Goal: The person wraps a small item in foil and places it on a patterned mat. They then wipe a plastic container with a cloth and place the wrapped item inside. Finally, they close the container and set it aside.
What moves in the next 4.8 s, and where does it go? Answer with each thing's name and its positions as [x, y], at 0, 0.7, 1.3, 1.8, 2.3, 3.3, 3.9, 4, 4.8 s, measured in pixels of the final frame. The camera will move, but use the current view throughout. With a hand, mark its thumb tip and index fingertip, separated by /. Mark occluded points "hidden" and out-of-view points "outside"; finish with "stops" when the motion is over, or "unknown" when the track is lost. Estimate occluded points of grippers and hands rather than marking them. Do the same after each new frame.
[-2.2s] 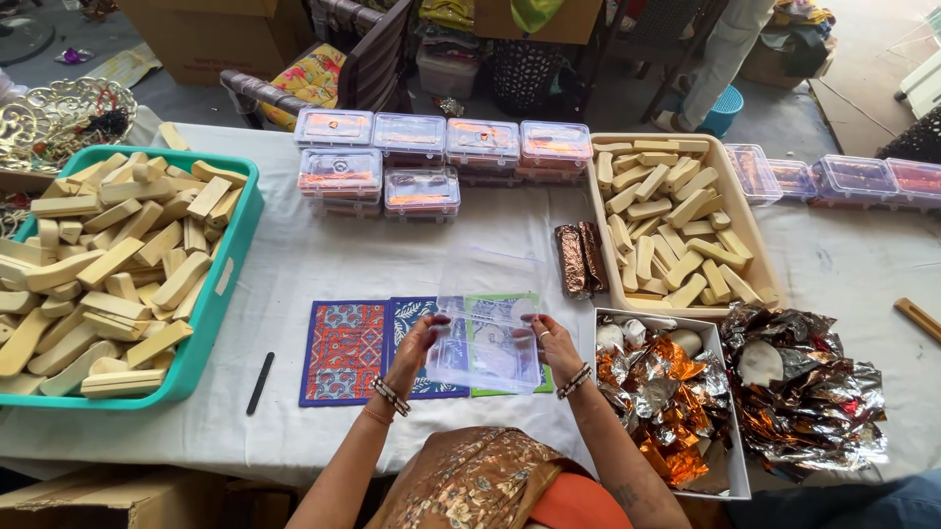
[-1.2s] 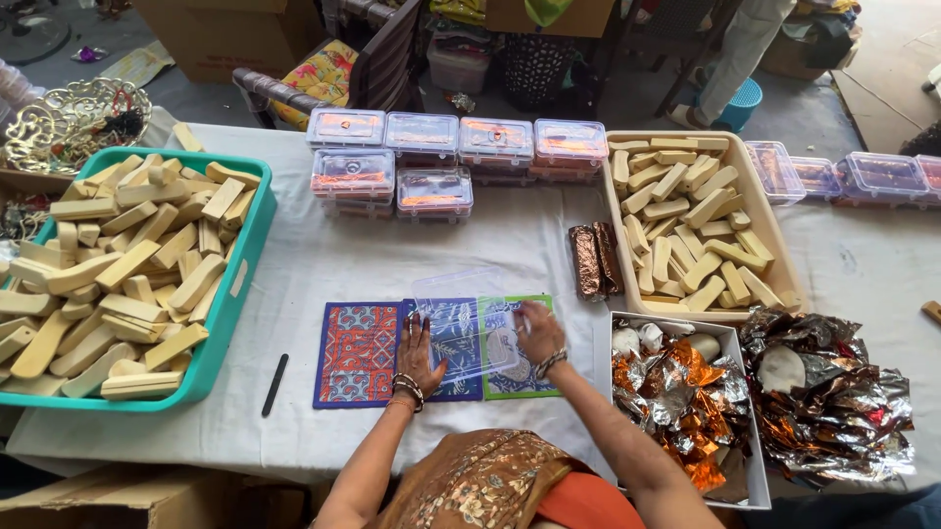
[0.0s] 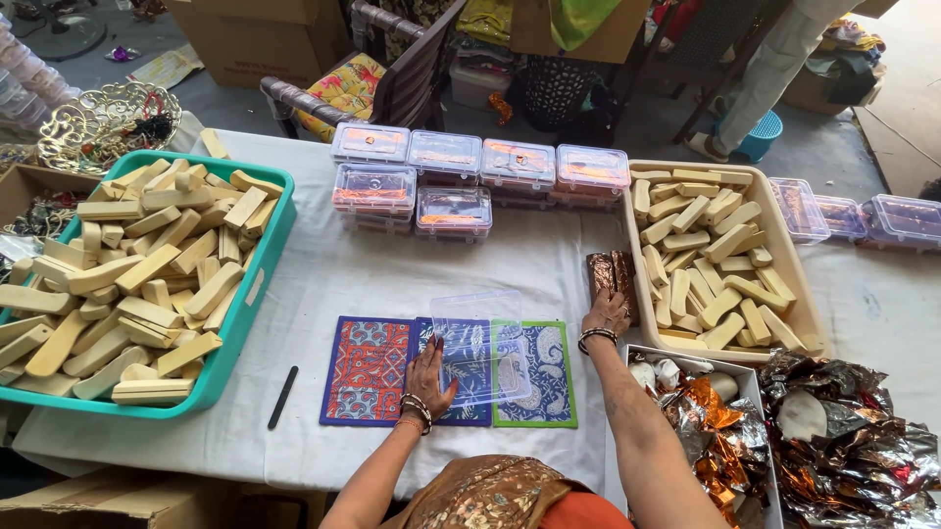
copper foil-wrapped packet: [601, 281] [598, 282] [582, 288] [583, 287] [582, 289] [479, 389] [484, 388] [487, 393] [480, 386]
left hand: [454, 380]/[437, 337] [454, 380]/[436, 336] [453, 380]/[435, 336] [453, 380]/[436, 336] [452, 381]/[434, 337] [447, 400]/[439, 355] [467, 405]/[467, 392] [470, 410]/[467, 393] [474, 405]/[473, 379]
right hand: [599, 312]/[606, 294] [595, 312]/[603, 294] [592, 313]/[598, 298] [573, 314]/[589, 294] [584, 304]/[593, 293] [498, 385]/[484, 371] [500, 371]/[490, 374] stops

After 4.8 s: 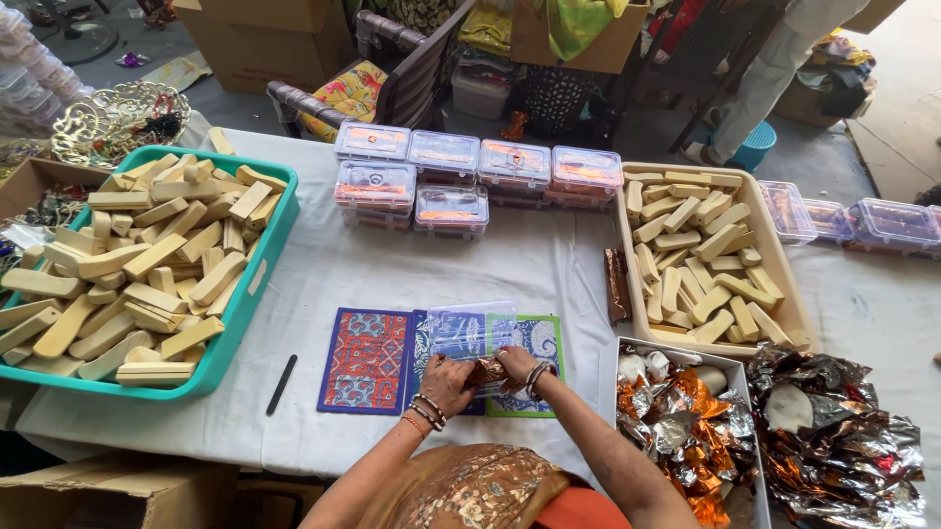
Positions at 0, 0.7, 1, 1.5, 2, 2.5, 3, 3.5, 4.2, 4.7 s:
copper foil-wrapped packet: [617, 284] [617, 284] [617, 284] [617, 284] [617, 271] [613, 269] [608, 274] [572, 291] [585, 291] [585, 289]
left hand: [474, 390]/[473, 365] [473, 374]/[473, 372] [476, 376]/[467, 372] [423, 358]/[410, 340] stops
right hand: [497, 354]/[494, 366] [487, 370]/[496, 367] [486, 374]/[499, 371] [547, 325]/[550, 327] [595, 284]/[610, 273] [609, 281]/[612, 273] [598, 295]/[612, 277] [572, 303]/[581, 282] [582, 304]/[596, 293] [583, 295]/[591, 293]

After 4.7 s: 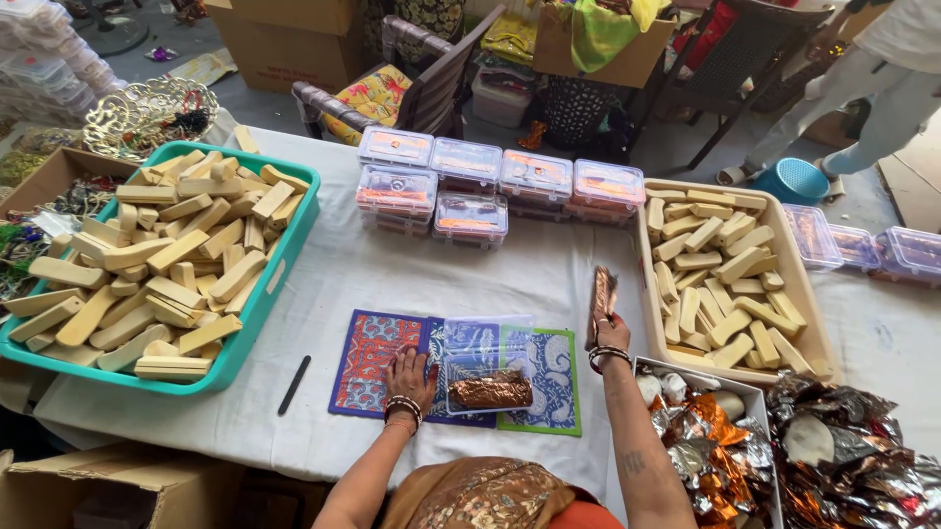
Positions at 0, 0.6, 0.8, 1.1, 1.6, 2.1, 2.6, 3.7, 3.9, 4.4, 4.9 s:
copper foil-wrapped packet: [600, 306] [529, 384] [514, 403] [510, 412] [496, 371] [490, 361] [490, 368] [486, 374] stops
left hand: [434, 366]/[423, 353] [481, 380]/[472, 338] [499, 416]/[502, 375] [496, 421]/[504, 396] [478, 371]/[475, 357] [458, 378]/[444, 350] [456, 382]/[449, 353] [448, 372]/[441, 351] [448, 371]/[444, 351] [437, 363]/[442, 348] [458, 386]/[448, 360]
right hand: [599, 312]/[606, 310] [564, 401]/[554, 379] [548, 417]/[533, 399] [541, 416]/[528, 404] [520, 374]/[515, 358] [514, 359]/[511, 347] [512, 361]/[510, 348] [520, 377]/[529, 374] [511, 382]/[523, 378] [548, 343]/[545, 322] [501, 407]/[502, 382]

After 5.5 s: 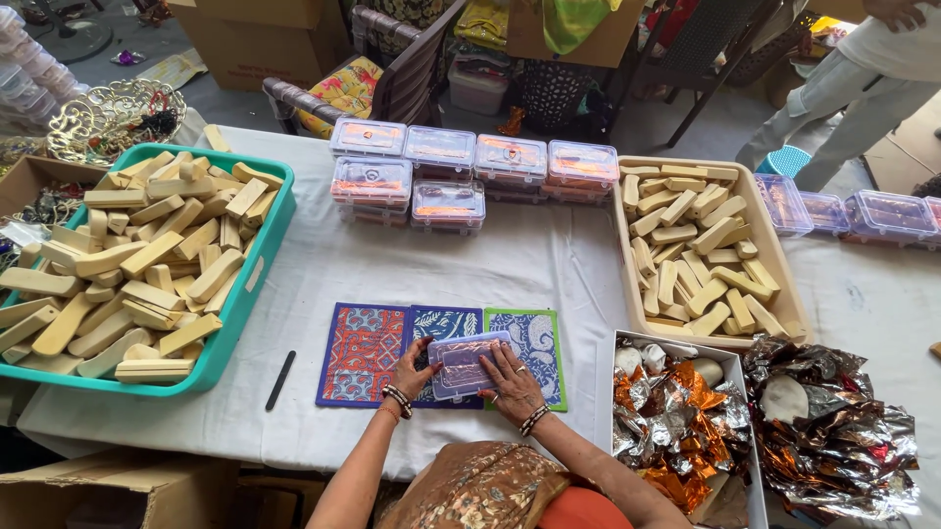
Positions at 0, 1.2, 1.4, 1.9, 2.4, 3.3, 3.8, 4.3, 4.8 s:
clear plastic container with hinged lid: [470, 364] [468, 328] [469, 326] [471, 323] [471, 323] [476, 323] [465, 325] stops
copper foil-wrapped packet: [472, 378] [467, 338] [468, 336] [471, 335] [471, 335] [481, 336] [465, 335] [477, 338] [473, 336]
copper foil-wrapped packet: [468, 354] [469, 318] [470, 315] [472, 314] [472, 314] [483, 314] [464, 314] [479, 318] [475, 316]
white wiping cloth: [628, 359] [628, 359] [628, 359] [628, 359] [633, 355] [450, 323] [517, 327] [449, 333] [475, 329]
left hand: [443, 365]/[432, 337] [452, 356]/[456, 323] [444, 356]/[451, 324] [434, 356]/[445, 325] [433, 353]/[444, 324] [424, 354]/[438, 331] [430, 355]/[440, 326] [430, 365]/[439, 341] [432, 359]/[436, 329]
right hand: [477, 394]/[482, 353] [474, 359]/[483, 321] [487, 371]/[503, 332] [504, 379]/[517, 352] [626, 334]/[637, 343] [435, 347]/[448, 320] [517, 313]/[531, 314] [417, 340]/[425, 314] [460, 313]/[475, 287]

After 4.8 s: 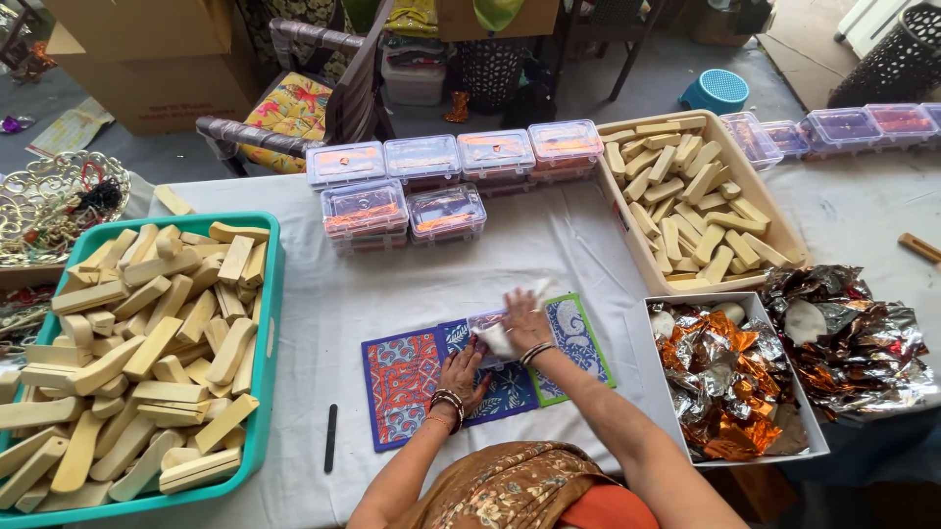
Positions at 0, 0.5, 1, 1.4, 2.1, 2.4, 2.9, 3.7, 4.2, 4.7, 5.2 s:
white wiping cloth: [506, 332] [522, 341] [530, 333] [544, 329] [527, 321] [492, 323] [526, 319] [513, 321] [533, 331] [513, 336] [545, 348]
left hand: [489, 376]/[484, 346] [486, 374]/[484, 348] [494, 337]/[470, 315] [499, 348]/[477, 332] [498, 349]/[478, 333] [497, 350]/[485, 338] [497, 348]/[476, 332] [494, 344]/[482, 334] [485, 338]/[478, 334] [480, 337]/[480, 334] [501, 346]/[476, 333]
right hand: [497, 323]/[504, 293] [515, 343]/[522, 316] [538, 327]/[544, 304] [553, 322]/[550, 296] [531, 320]/[533, 298] [484, 340]/[481, 317] [520, 320]/[521, 298] [505, 320]/[511, 295] [531, 333]/[531, 306] [505, 352]/[505, 324] [552, 340]/[556, 329]

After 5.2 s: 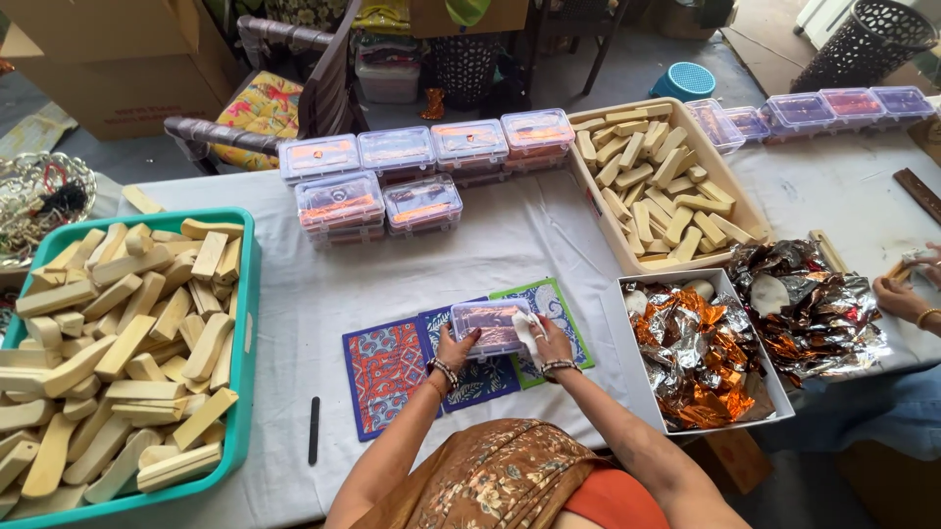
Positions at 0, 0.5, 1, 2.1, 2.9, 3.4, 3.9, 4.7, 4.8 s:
clear plastic container with hinged lid: [490, 326] [495, 318] [516, 329] [487, 340] [492, 346] [489, 344] [492, 341] [507, 326] [505, 318]
white wiping cloth: [525, 331] [527, 339] [534, 314] [506, 301] [503, 331] [491, 297] [528, 300] [537, 312] [538, 306]
left hand: [482, 331]/[457, 320] [478, 322]/[447, 295] [498, 337]/[489, 318] [478, 345]/[467, 333] [474, 344]/[467, 337] [476, 343]/[468, 338] [475, 343]/[466, 337] [494, 342]/[495, 333] [497, 338]/[496, 328]
right hand: [531, 323]/[535, 312] [536, 309]/[529, 307] [556, 278]/[540, 281] [497, 304]/[503, 292] [485, 363]/[483, 328] [489, 318]/[485, 304] [525, 319]/[523, 301] [529, 316]/[523, 313] [537, 304]/[530, 308]

